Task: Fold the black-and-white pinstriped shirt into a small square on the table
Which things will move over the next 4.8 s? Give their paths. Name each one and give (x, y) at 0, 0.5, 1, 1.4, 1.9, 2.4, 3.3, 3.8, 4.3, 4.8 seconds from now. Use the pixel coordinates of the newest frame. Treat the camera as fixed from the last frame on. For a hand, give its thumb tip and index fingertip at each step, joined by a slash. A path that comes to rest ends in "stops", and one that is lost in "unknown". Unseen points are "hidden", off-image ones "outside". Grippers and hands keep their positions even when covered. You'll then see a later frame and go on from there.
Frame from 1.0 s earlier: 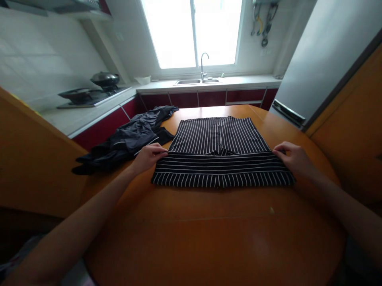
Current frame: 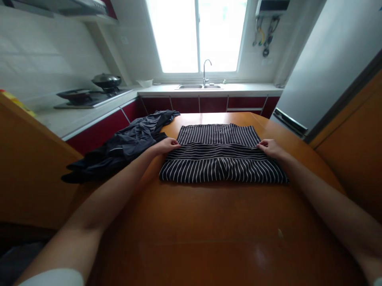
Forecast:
black-and-white pinstriped shirt: (221, 154) (219, 154) (221, 153) (221, 156) (222, 156) (222, 193) (221, 196) stops
left hand: (182, 148)/(179, 148) (191, 144)/(190, 139) (209, 164)/(209, 154) (164, 175)/(167, 164) (160, 179)/(167, 177) (128, 246)/(142, 241) (217, 215)/(223, 197) (219, 231)/(236, 232) (226, 225)/(233, 224) (227, 229)/(233, 223)
right hand: (256, 146)/(257, 148) (250, 142)/(250, 142) (239, 159)/(241, 151) (274, 174)/(272, 166) (285, 183)/(279, 183) (314, 237)/(308, 234) (231, 190)/(222, 177) (223, 193)/(217, 178) (224, 204)/(218, 183) (234, 233)/(218, 188)

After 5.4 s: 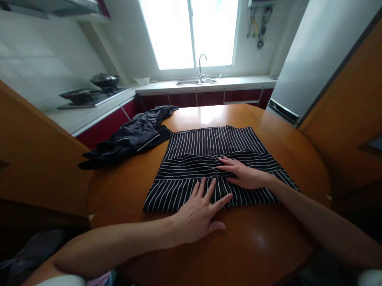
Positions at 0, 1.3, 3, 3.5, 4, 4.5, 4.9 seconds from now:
black-and-white pinstriped shirt: (214, 166) (214, 166) (216, 158) stops
left hand: (225, 227)/(232, 194) (173, 195)/(178, 174) unknown
right hand: (227, 180)/(216, 167) (264, 171)/(258, 158) (261, 127)/(261, 127) (253, 135)/(254, 135) (226, 155)/(224, 147) (273, 173)/(270, 169) (282, 168)/(278, 169)

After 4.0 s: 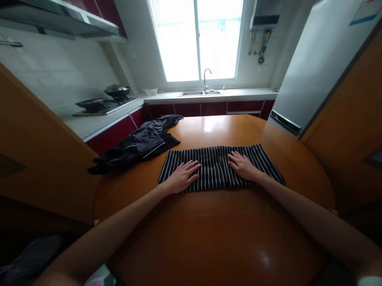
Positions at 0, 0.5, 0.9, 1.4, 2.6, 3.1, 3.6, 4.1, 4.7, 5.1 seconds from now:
black-and-white pinstriped shirt: (215, 168) (217, 168) (217, 166) (223, 170) stops
left hand: (199, 177)/(201, 166) (159, 196)/(164, 193) (154, 191)/(157, 188) (152, 190)/(151, 189) (172, 161)/(166, 171) (163, 192)/(158, 200) (159, 191)/(154, 197) (223, 164)/(225, 153) (219, 176)/(219, 161) (214, 192)/(217, 173)
right hand: (229, 164)/(228, 156) (277, 184)/(273, 179) (285, 179)/(282, 180) (293, 183)/(290, 182) (270, 150)/(272, 155) (293, 179)/(294, 184) (295, 177)/(297, 182) (223, 160)/(222, 151) (233, 167)/(232, 156) (240, 184)/(239, 168)

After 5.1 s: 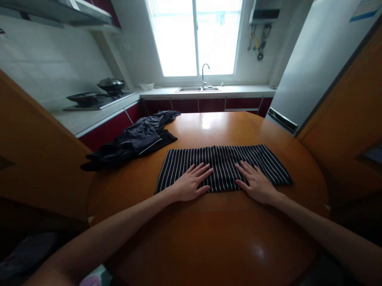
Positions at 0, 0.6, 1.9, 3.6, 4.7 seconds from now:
black-and-white pinstriped shirt: (222, 168) (222, 168) (222, 168) (216, 170) (214, 170)
left hand: (210, 188)/(213, 170) (219, 170)/(217, 157) (168, 200)/(179, 184) (173, 153)/(173, 149) (167, 155)/(167, 155)
right hand: (236, 180)/(236, 165) (220, 164)/(220, 154) (271, 185)/(263, 170) unknown

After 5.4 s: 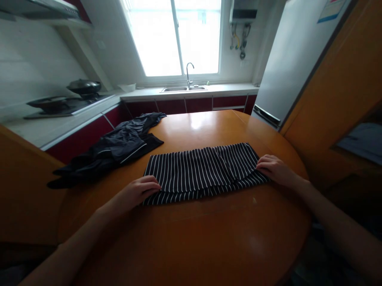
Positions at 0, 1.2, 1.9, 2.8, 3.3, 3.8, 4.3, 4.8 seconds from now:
left hand: (157, 189)/(161, 191) (203, 165)/(202, 155) (202, 164)/(201, 154) (202, 163)/(200, 154) (197, 161)/(194, 153) (207, 169)/(207, 157) (207, 184)/(210, 169) (210, 216)/(223, 203)
right hand: (259, 168)/(257, 171) (224, 153)/(228, 147) (224, 151)/(225, 145) (252, 142)/(252, 143) (216, 157)/(218, 149) (217, 159)/(217, 149) (236, 178)/(232, 166) (207, 163)/(205, 152)

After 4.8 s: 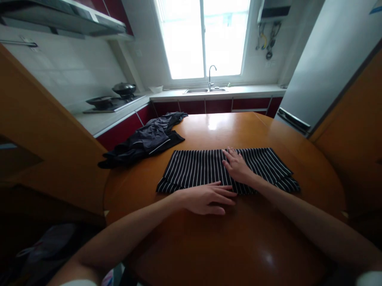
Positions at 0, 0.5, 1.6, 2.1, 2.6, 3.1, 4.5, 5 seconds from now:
black-and-white pinstriped shirt: (222, 170) (222, 170) (227, 173) (243, 173) (248, 164) (257, 167) (221, 158) (239, 161)
left hand: (226, 211)/(240, 201) (177, 155)/(172, 148) (180, 162)/(183, 150) (238, 159)/(239, 138) (222, 140)/(227, 136) (244, 161)/(246, 151) (246, 174)/(237, 161) (252, 206)/(241, 181)
right hand: (225, 161)/(223, 151) (221, 168)/(221, 157) (215, 167)/(212, 164) (236, 146)/(229, 149) (251, 148)/(246, 140) (271, 152)/(263, 144) (201, 140)/(199, 134) (233, 135)/(230, 129)

